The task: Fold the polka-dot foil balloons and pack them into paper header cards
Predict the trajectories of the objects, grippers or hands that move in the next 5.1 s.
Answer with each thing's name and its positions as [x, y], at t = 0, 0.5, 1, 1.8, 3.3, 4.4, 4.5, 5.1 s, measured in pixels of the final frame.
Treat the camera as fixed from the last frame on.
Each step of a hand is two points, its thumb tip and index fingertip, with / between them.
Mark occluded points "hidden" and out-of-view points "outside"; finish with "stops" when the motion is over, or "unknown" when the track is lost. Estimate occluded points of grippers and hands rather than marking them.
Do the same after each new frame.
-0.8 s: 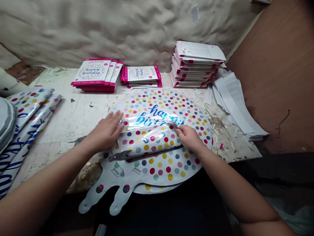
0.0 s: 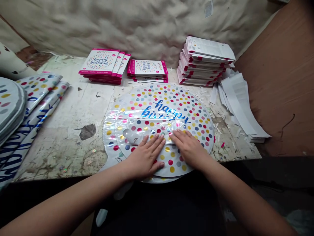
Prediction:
polka-dot foil birthday balloon: [155, 133] [165, 147] [165, 135] [161, 127] [175, 154] [195, 127] [190, 126] [169, 96]
pink and white paper header card sleeve: [210, 49] [210, 49] [210, 49] [210, 49] [210, 49] [158, 135] [158, 135] [169, 106]
left hand: [165, 165]/[166, 143] [152, 155]/[166, 147] [151, 141]/[152, 146] [157, 134]/[155, 116] [168, 152]/[173, 149] [186, 137]/[184, 134] [186, 136]/[184, 133] [159, 119]/[143, 82]
right hand: [180, 144]/[172, 134] [179, 151]/[188, 129] [171, 142]/[170, 144] [164, 129]/[168, 117] [177, 144]/[175, 144] [200, 124]/[200, 129] [197, 125]/[196, 126] [180, 113]/[185, 97]

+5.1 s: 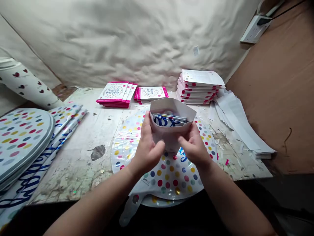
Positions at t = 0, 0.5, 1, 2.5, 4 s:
pink and white paper header card sleeve: [171, 125] [174, 165] [168, 170] [173, 151] [174, 145]
left hand: [162, 139]/[149, 111] [159, 145]/[160, 138] [161, 165]/[159, 176] [164, 180]/[168, 165] [151, 169]/[155, 166]
right hand: [179, 134]/[182, 120] [186, 126]/[185, 133] [163, 159]/[160, 160] [171, 185]/[172, 166] [180, 172]/[169, 161]

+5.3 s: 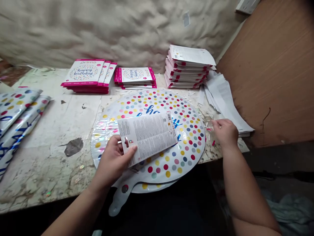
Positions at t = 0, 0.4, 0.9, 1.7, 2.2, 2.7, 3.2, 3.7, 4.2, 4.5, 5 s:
pink and white paper header card sleeve: [147, 136] [178, 105] [135, 75] stops
polka-dot foil birthday balloon: [164, 152] [164, 152] [164, 152] [158, 130] [157, 128] [157, 129] [156, 132] [159, 127] [158, 128] [157, 131] [158, 121]
left hand: [140, 146]/[133, 135] [149, 120]/[142, 89] [130, 81]/[136, 76] [160, 182]/[163, 175] [161, 174]/[156, 178] [159, 159]/[156, 160] [125, 163]/[132, 145] [132, 159]/[143, 140] [130, 165]/[141, 144] [129, 162]/[140, 159] [115, 125]/[118, 129]
right hand: [210, 122]/[211, 119] [187, 110]/[184, 105] [185, 144]/[180, 140] [184, 172]/[169, 167] [172, 107]/[179, 100] [164, 160]/[167, 164] [176, 140]/[178, 145] [182, 149]/[177, 150] [179, 156]/[175, 154] [199, 149]/[193, 136] [196, 117]/[195, 120]

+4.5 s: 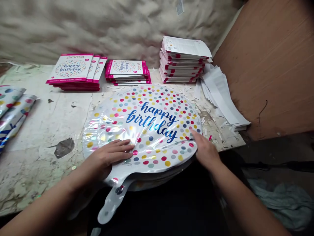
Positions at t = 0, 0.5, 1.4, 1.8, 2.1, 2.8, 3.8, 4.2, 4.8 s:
polka-dot foil birthday balloon: [151, 128] [152, 118] [148, 112] [145, 117] [119, 112] [121, 110] [145, 142] stops
left hand: [123, 160]/[135, 156] [106, 124]/[110, 127] [140, 138]/[137, 122] [164, 136]/[157, 120] [150, 145]/[147, 136] [123, 141]/[123, 131] [122, 99]/[140, 113] [122, 103]/[124, 97] [131, 109]/[134, 107]
right hand: [195, 144]/[189, 131] [192, 111]/[190, 115] [167, 127]/[169, 115] [189, 99]/[182, 97] [94, 126]/[85, 128] [129, 100]/[127, 102] [162, 161]/[153, 159] stops

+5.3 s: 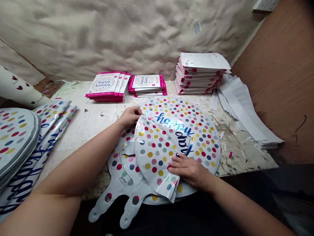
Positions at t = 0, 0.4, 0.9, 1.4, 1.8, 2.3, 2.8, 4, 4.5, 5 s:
polka-dot foil birthday balloon: [160, 152] [161, 152] [159, 154] [161, 153] [158, 155] [163, 155] [161, 144] [175, 140] [177, 132] [168, 142]
left hand: [148, 119]/[142, 117] [145, 116]/[144, 114] [142, 122]/[146, 115] [145, 123]/[146, 120] [144, 121]/[139, 119] [172, 145]/[178, 136] [164, 145]/[166, 130] [175, 153]/[173, 149] [190, 164]/[190, 144] [175, 175]/[176, 167]
right hand: [177, 175]/[169, 171] [178, 175]/[169, 172] [178, 174]/[169, 172] [179, 174]/[169, 172] [179, 173]/[169, 170] [183, 164]/[174, 164] [187, 148]/[189, 156] [216, 107]/[213, 114] [221, 108]/[220, 115] [166, 163]/[155, 153]

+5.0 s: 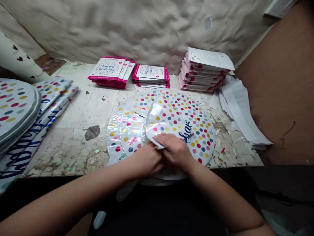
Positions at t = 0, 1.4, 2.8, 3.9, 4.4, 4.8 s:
polka-dot foil birthday balloon: [167, 130] [161, 146] [162, 140] [163, 134] [163, 134] [160, 133]
left hand: [170, 160]/[171, 154] [176, 141]/[183, 134] [155, 150]/[163, 140] [155, 140]/[153, 131] [157, 147]/[155, 126] [149, 129]/[147, 130]
right hand: [163, 148]/[154, 138] [179, 161]/[170, 158] [181, 158]/[182, 145] [170, 132]/[176, 138] [176, 133]/[178, 131] [156, 139]/[163, 122]

